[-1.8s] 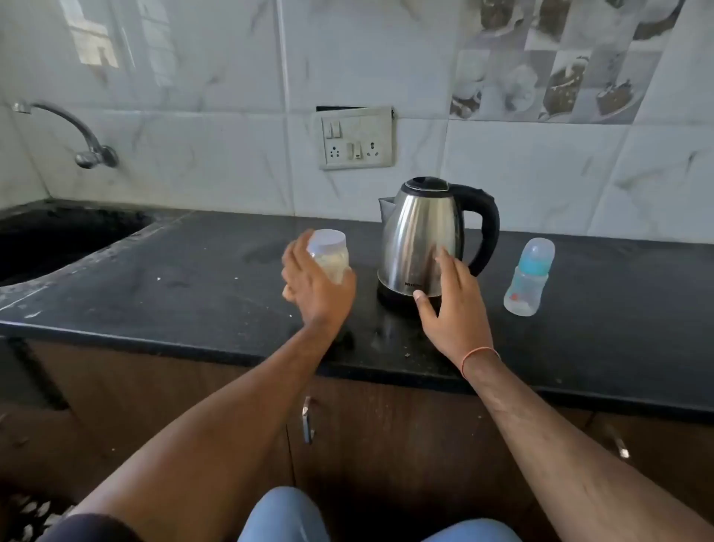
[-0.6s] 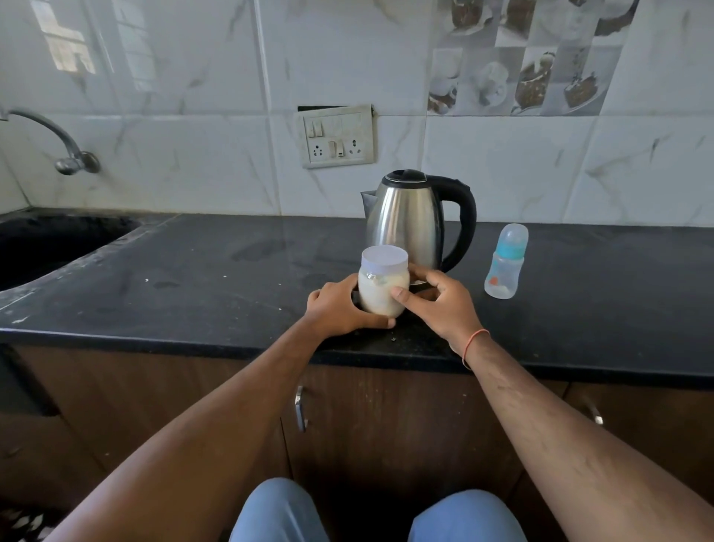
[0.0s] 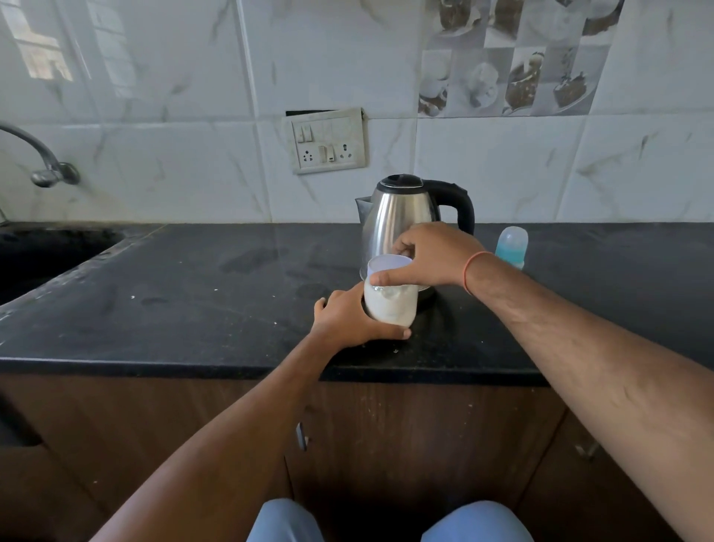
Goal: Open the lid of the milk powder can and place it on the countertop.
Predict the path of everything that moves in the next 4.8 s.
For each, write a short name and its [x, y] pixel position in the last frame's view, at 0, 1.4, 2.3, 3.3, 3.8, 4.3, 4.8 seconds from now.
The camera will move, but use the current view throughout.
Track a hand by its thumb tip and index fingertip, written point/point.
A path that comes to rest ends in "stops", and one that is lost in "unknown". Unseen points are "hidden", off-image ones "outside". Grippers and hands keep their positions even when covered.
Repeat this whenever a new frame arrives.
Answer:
right hand: [371, 278]/[407, 269] [381, 283]/[380, 234] [381, 279]/[370, 232] [375, 276]/[369, 228] [386, 278]/[366, 227] [377, 279]/[370, 232] [376, 281]/[368, 227]

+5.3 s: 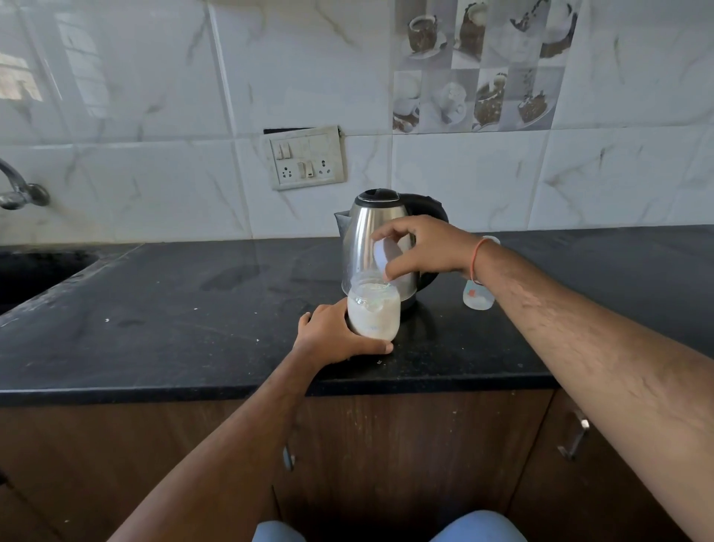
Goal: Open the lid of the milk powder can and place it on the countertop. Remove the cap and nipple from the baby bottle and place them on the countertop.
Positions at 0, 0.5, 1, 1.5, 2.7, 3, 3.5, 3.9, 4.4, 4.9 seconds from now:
clear jar of milk powder: [374, 308] [375, 308] [376, 309] [377, 308] [363, 306] [312, 305] [286, 306] stops
white round jar lid: [386, 256] [469, 314] [524, 322] [527, 302] stops
translucent baby bottle: [479, 294] [479, 294] [479, 294] [479, 294] [424, 323] [412, 327] [409, 327] [410, 325] [410, 318] [405, 322]
clear bottle cap: [491, 240] [491, 240] [491, 240] [491, 240] [420, 274] [409, 277] stops
bottle nipple with teal ring: hidden [486, 263] [486, 263] [486, 263] [417, 290] [409, 292] stops
left hand: [393, 344]/[366, 303] [393, 343]/[365, 303] [392, 344]/[364, 302] [393, 344]/[366, 303] [380, 337]/[354, 297] [329, 335]/[303, 297] [305, 331]/[273, 284] [350, 275]/[326, 226] [413, 321]/[399, 295] [418, 335]/[398, 302]
right hand: [383, 274]/[372, 238] [456, 330]/[474, 304] [502, 335]/[522, 296] [506, 306]/[532, 281] [405, 323]/[417, 300] [398, 325]/[408, 306] [396, 324]/[407, 304] [397, 325]/[408, 304] [400, 333]/[411, 281] [391, 282]/[411, 277]

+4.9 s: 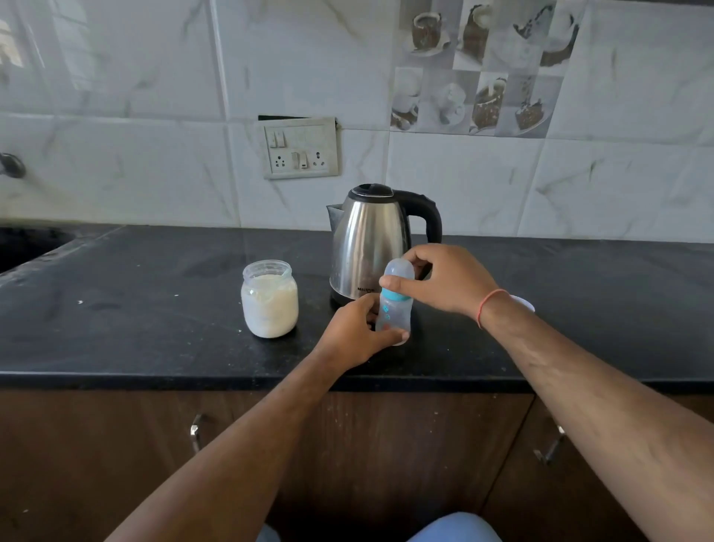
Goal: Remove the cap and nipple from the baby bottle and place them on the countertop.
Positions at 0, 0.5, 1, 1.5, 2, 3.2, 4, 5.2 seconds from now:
clear bottle cap: [398, 272] [399, 272] [437, 240] [469, 280] [453, 288] stops
bottle nipple with teal ring: [394, 293] [397, 296] [397, 287] [398, 287] [398, 287] [398, 284] [400, 282] [401, 278]
left hand: [405, 334]/[386, 300] [405, 332]/[388, 302] [405, 339]/[386, 300] [406, 339]/[387, 301] [405, 338]/[387, 299] [410, 328]/[397, 303] [407, 322]/[389, 290] [406, 319]/[390, 279]
right hand: [381, 278]/[401, 275] [383, 285]/[415, 278] [424, 246]/[432, 236] [460, 287]/[463, 273] [440, 298]/[452, 279] [393, 288]/[397, 275] [397, 286]/[401, 269] [398, 283]/[406, 269]

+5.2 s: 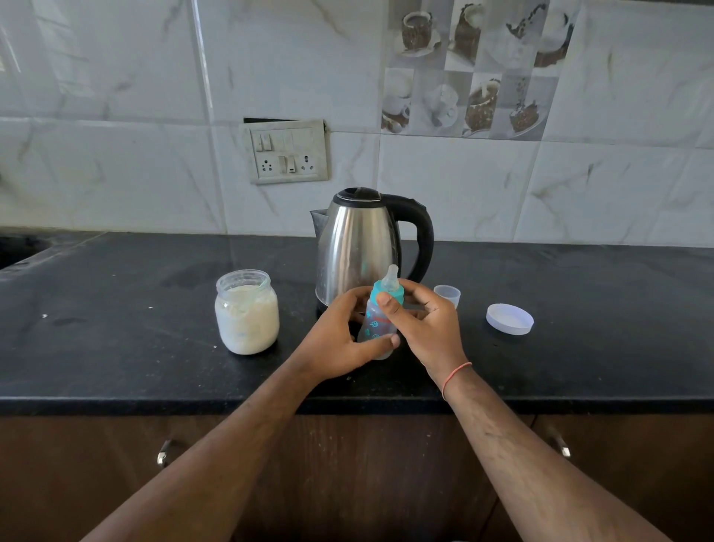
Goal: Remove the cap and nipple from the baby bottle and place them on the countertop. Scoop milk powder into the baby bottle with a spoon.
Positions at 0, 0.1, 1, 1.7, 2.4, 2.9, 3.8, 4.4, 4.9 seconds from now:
bottle nipple with teal ring: [388, 289] [388, 289] [388, 289] [393, 283] [482, 259] [456, 277] [452, 286] stops
left hand: [394, 334]/[377, 289] [395, 336]/[376, 290] [387, 332]/[378, 291] [394, 344]/[376, 302] [394, 354]/[381, 316] [394, 354]/[381, 313] [394, 353]/[380, 308] [396, 349]/[378, 304] [345, 315]/[351, 296]
right hand: [385, 295]/[393, 279] [385, 295]/[393, 279] [384, 296]/[390, 278] [391, 289]/[395, 276] [466, 268]/[474, 241] [443, 292]/[452, 272] [438, 299]/[447, 278] [443, 300]/[456, 257] [382, 348]/[395, 302]

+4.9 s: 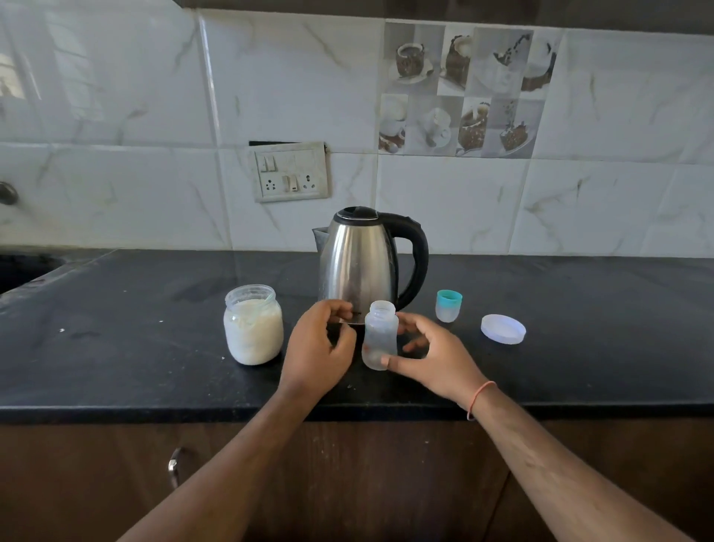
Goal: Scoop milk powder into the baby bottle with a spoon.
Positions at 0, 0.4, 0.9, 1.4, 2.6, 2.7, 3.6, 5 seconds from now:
clear jar of milk powder: [253, 325] [253, 325] [283, 324] [308, 331] [317, 328] stops
small light green measuring spoon: hidden hidden [298, 319] [321, 332] [323, 309] [319, 314] [318, 306] [326, 301]
left hand: [345, 326]/[351, 308] [291, 334]/[204, 288] [311, 354]/[273, 297] [326, 364]/[310, 300] [338, 361]/[318, 294] stops
right hand: [380, 357]/[393, 313] [377, 354]/[406, 301] [342, 339]/[341, 324] [326, 314]/[332, 316] [331, 284]/[342, 294] [322, 291]/[335, 299] [330, 291]/[348, 299] [340, 274]/[348, 300]

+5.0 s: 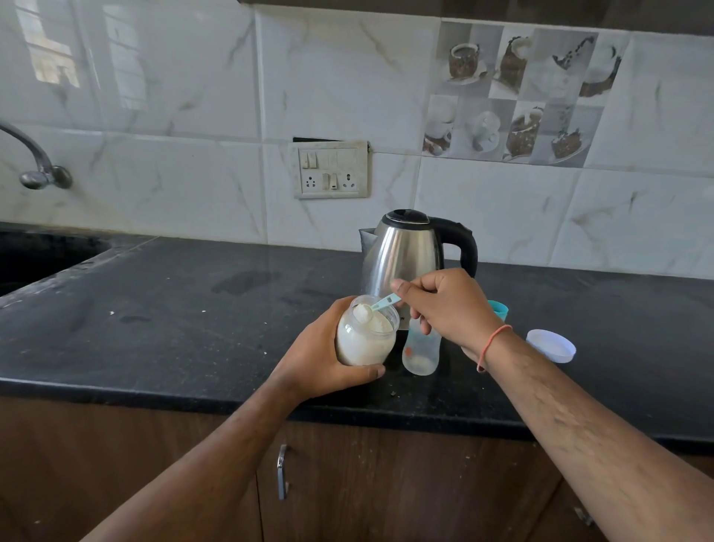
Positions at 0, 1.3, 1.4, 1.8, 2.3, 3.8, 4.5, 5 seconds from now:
clear jar of milk powder: [366, 334] [336, 322] stops
small light green measuring spoon: [378, 305] [463, 295] [462, 297] [453, 297] [449, 302] [431, 311] [445, 292] [392, 270]
left hand: [384, 368]/[370, 297] [425, 348]/[398, 290] [427, 349]/[401, 300] [429, 350]/[413, 324] [428, 350]/[411, 324] [427, 358]/[407, 321] [425, 353]/[404, 332] [349, 335]/[287, 295]
right hand: [394, 278]/[400, 305] [492, 281]/[486, 305] [492, 281]/[484, 305] [479, 275]/[475, 302] [472, 278]/[472, 303] [440, 300]/[449, 311] [474, 282]/[464, 303] [421, 249]/[419, 276]

